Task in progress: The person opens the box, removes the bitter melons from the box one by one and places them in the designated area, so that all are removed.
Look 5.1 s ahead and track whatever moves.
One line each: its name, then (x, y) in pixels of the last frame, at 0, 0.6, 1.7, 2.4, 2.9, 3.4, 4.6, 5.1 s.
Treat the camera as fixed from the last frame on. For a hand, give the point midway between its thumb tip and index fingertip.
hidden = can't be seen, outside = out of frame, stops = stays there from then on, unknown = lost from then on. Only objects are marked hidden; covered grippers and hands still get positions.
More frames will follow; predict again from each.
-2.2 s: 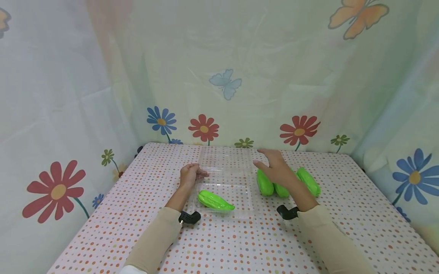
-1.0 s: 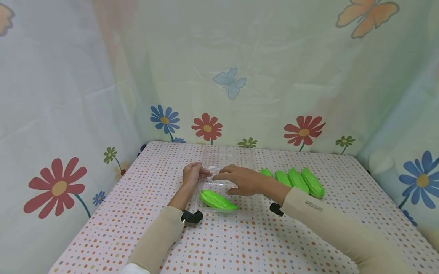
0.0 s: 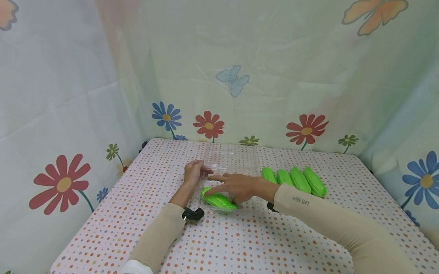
green bitter melon: (219, 200) (219, 196) (223, 196) (223, 195) (223, 190) (224, 188) (228, 178) (233, 171)
right hand: (230, 198) (229, 200) (228, 200) (228, 200) (229, 195) (229, 192) (234, 179) (240, 172)

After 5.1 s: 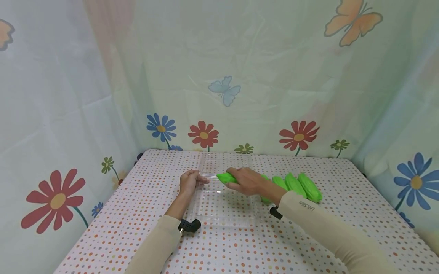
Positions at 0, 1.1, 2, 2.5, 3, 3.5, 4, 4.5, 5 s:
green bitter melon: (229, 179) (257, 159) (279, 157) (295, 157) (308, 161) (318, 167) (320, 175) (322, 183) (321, 186)
right hand: (236, 179) (264, 159) (286, 156) (303, 158) (316, 160) (326, 165) (331, 171) (332, 176) (330, 179)

